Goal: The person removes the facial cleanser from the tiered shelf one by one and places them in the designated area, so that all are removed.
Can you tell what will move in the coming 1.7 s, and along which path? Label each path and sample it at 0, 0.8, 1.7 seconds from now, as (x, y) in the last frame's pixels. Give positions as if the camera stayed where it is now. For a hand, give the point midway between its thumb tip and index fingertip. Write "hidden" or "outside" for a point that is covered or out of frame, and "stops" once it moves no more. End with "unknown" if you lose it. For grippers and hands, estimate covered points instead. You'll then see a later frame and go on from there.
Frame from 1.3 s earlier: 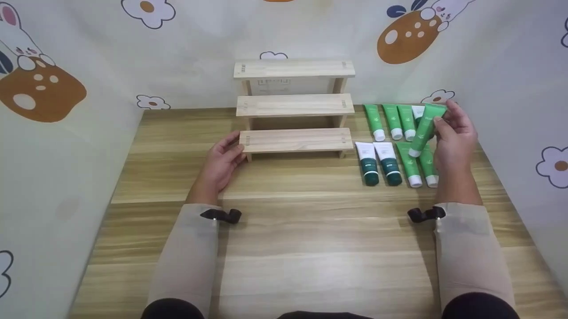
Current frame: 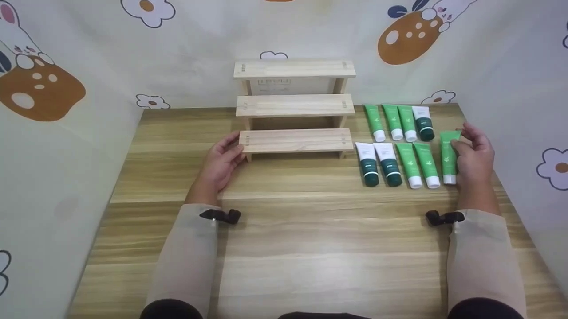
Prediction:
right hand: (454, 132) (448, 138) (432, 116)

